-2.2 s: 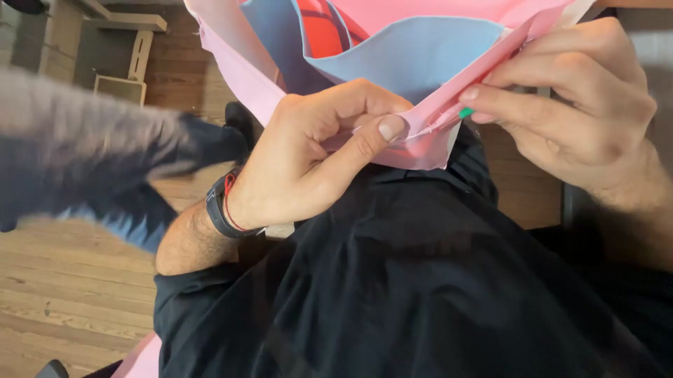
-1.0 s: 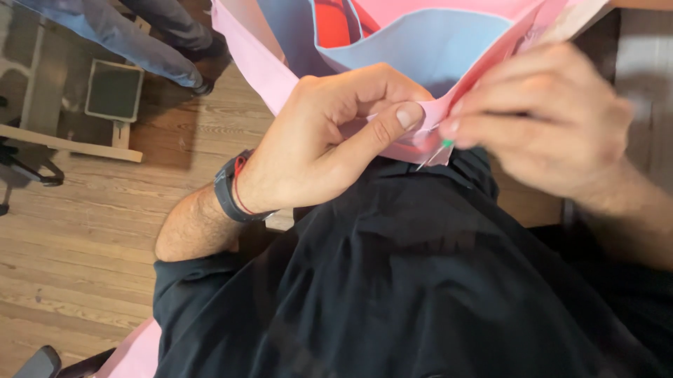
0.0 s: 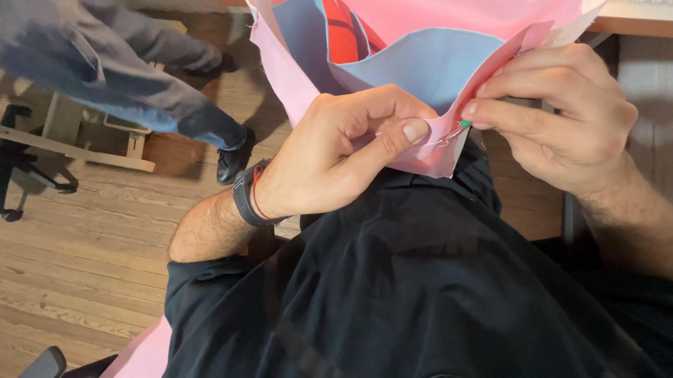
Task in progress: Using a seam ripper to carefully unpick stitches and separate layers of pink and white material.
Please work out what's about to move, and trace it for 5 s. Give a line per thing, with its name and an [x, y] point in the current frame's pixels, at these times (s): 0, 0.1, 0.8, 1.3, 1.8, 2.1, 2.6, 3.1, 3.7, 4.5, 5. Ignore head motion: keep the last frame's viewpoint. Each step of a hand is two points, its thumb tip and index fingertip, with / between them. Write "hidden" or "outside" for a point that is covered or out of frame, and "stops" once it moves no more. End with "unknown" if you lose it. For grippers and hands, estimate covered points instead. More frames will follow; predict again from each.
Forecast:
pink and white bag with blue pockets: [405, 61] [408, 57] [407, 51] [414, 47] [420, 48] [415, 50] [411, 48] [427, 52] [415, 38] [411, 51] [396, 51]
green-handled seam ripper: [465, 124] [466, 122] [476, 115] [472, 116] [493, 115] [485, 114] [571, 123] [501, 178] [539, 110] [486, 117] [461, 122]
left hand: [416, 128]/[432, 125] [418, 125]/[428, 129] [418, 114]/[431, 113] [433, 109]/[452, 105] [429, 109]/[442, 105] [426, 109]/[448, 98] [428, 105]/[445, 96] [431, 106]/[442, 97] [406, 77]/[423, 72] [431, 104]/[443, 105] [423, 105]/[430, 109]
right hand: [473, 108]/[472, 105] [475, 108]/[471, 105] [493, 106]/[476, 97] [482, 109]/[473, 99] [536, 103]/[497, 108] [519, 92]/[485, 96] [533, 146]/[537, 95] [483, 121]/[467, 113] [481, 127]/[512, 81] [503, 111]/[511, 103] [475, 112]/[481, 104]

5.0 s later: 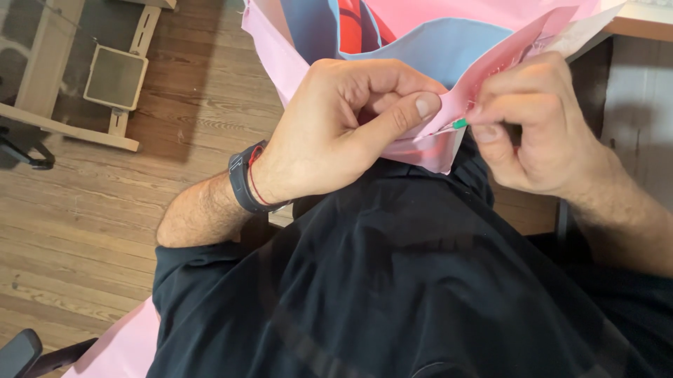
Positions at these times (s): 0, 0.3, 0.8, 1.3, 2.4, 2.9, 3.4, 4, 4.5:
pink and white bag with blue pockets: [405, 46] [400, 40] [406, 48] [422, 56] [333, 73] [229, 98] [202, 92] [193, 89] [208, 62]
green-handled seam ripper: [460, 124] [436, 170] [485, 185] [470, 201] hidden hidden hidden [325, 81] [359, 80]
left hand: [429, 102]/[433, 108] [415, 99]/[422, 101] [425, 115]/[418, 119] [425, 115]/[415, 111] [428, 138]/[432, 76] [360, 139]/[340, 131] [310, 121]/[311, 117] [270, 124]/[280, 122] [283, 108]/[287, 108]
right hand: [473, 115]/[481, 107] [442, 156]/[446, 148] [447, 140]/[454, 122] [461, 148]/[433, 138] unknown

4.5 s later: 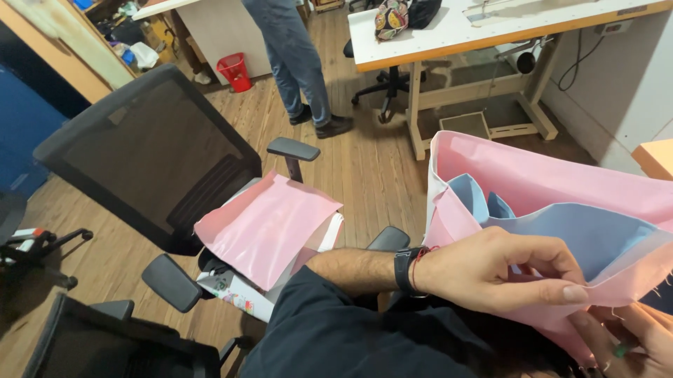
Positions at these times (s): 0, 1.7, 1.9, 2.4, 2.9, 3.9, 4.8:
pink and white bag with blue pockets: [557, 218] [610, 290] [606, 282] [629, 292] [628, 296] [622, 301] [615, 297]
green-handled seam ripper: [620, 351] outside outside outside outside outside hidden
left hand: [568, 297]/[564, 296] [581, 348]/[593, 356] [590, 343]/[605, 355] [609, 355]/[627, 376] [611, 364]/outside [603, 364]/outside [607, 364]/outside
right hand: [575, 310]/[581, 288] outside outside outside outside outside outside

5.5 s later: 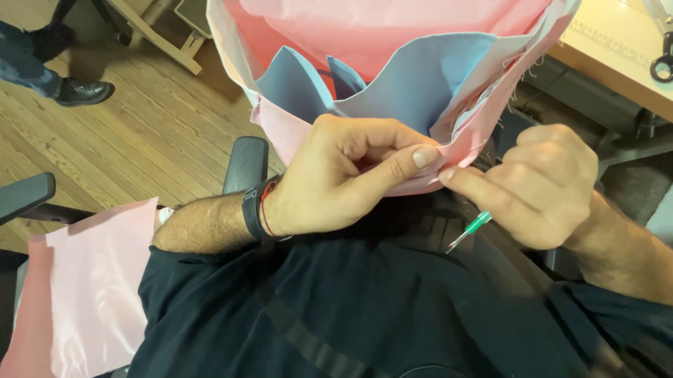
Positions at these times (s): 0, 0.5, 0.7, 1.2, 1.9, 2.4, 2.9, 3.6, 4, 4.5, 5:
pink and white bag with blue pockets: [384, 79] [386, 83] [390, 79] [374, 75] [367, 72] [365, 77] [361, 76] [365, 79] [362, 81] [361, 85] [355, 85]
green-handled seam ripper: [480, 220] [467, 223] [471, 217] [488, 157] [462, 146] [455, 166] [461, 149] [468, 159] [464, 161] [457, 159] [452, 155]
left hand: [424, 157]/[441, 155] [427, 157]/[420, 143] [421, 170]/[409, 148] [407, 154]/[409, 154] [409, 155]/[412, 156] [406, 153]/[408, 157] [403, 156]/[408, 162] [407, 161]/[412, 164] stops
right hand: [455, 176]/[445, 167] [463, 168]/[447, 172] [462, 166]/[446, 163] [496, 148]/[496, 126] [461, 144]/[474, 125] [467, 161]/[476, 153] [465, 140]/[480, 132] [474, 155]/[486, 146] [479, 153]/[482, 149] [458, 152]/[472, 139] [452, 153]/[467, 133]

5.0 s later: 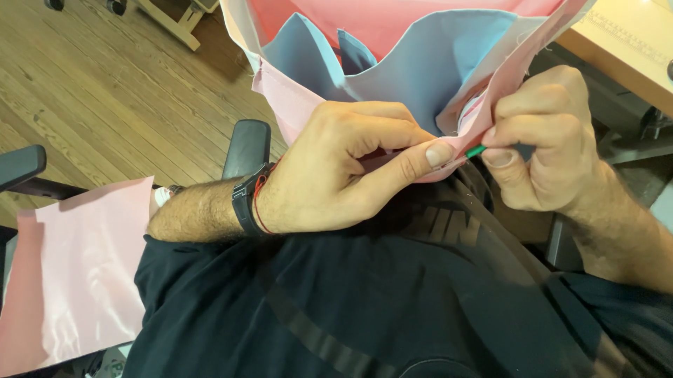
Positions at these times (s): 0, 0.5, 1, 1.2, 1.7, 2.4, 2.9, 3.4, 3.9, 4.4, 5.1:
pink and white bag with blue pockets: [394, 61] [398, 59] [398, 59] [399, 55] [385, 56] [252, 58] [151, 124] [124, 124] [95, 134] [106, 137] [103, 137]
green-handled seam ripper: [475, 151] [474, 150] [465, 163] [442, 179] [483, 196] [378, 121] [318, 140] [296, 144] [302, 114] [249, 69] [291, 13]
left hand: [440, 156]/[445, 160] [436, 148]/[444, 149] [445, 152]/[448, 155] [443, 149]/[446, 151] [428, 146]/[433, 145] [341, 149]/[326, 132] [248, 169]/[221, 138] [220, 174]/[202, 184] [214, 190]/[183, 193] [228, 188]/[203, 190] [222, 187]/[201, 191]
right hand: [476, 150]/[495, 130] [475, 152]/[494, 131] [461, 157]/[482, 150] [440, 176]/[455, 160] [431, 160]/[456, 144] [359, 132]/[372, 107] [284, 154]/[297, 135] [272, 163]/[284, 137] [298, 151]/[273, 119] [268, 66]/[243, 45] [317, 39]/[326, 38]

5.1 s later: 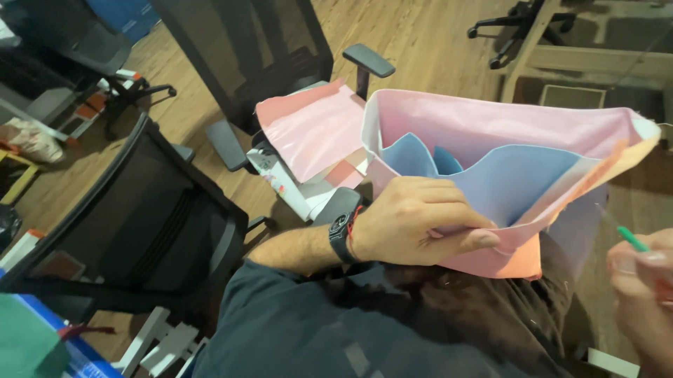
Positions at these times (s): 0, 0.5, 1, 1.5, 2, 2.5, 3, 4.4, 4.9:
pink and white bag with blue pockets: [500, 173] [502, 176] [486, 168] [482, 170] [478, 177] [483, 179] [480, 181] stops
green-handled seam ripper: [633, 239] [611, 238] [560, 232] [550, 233] [541, 232] [536, 235] [521, 245] [526, 273] [534, 248]
left hand: [489, 243]/[480, 230] [488, 224]/[486, 220] [486, 218]/[492, 212] [502, 223]/[507, 213] [504, 230]/[509, 220] [507, 235]/[511, 226] [505, 235]/[508, 228] [505, 237]/[506, 232] [503, 241]/[507, 237]
right hand: [621, 270]/[627, 279] [643, 249]/[637, 234] [585, 238]/[604, 219] [572, 234]/[595, 221] [569, 230]/[565, 229] [565, 229]/[560, 231] [547, 234]/[534, 235] [551, 263]/[555, 246] [556, 243]/[573, 231]

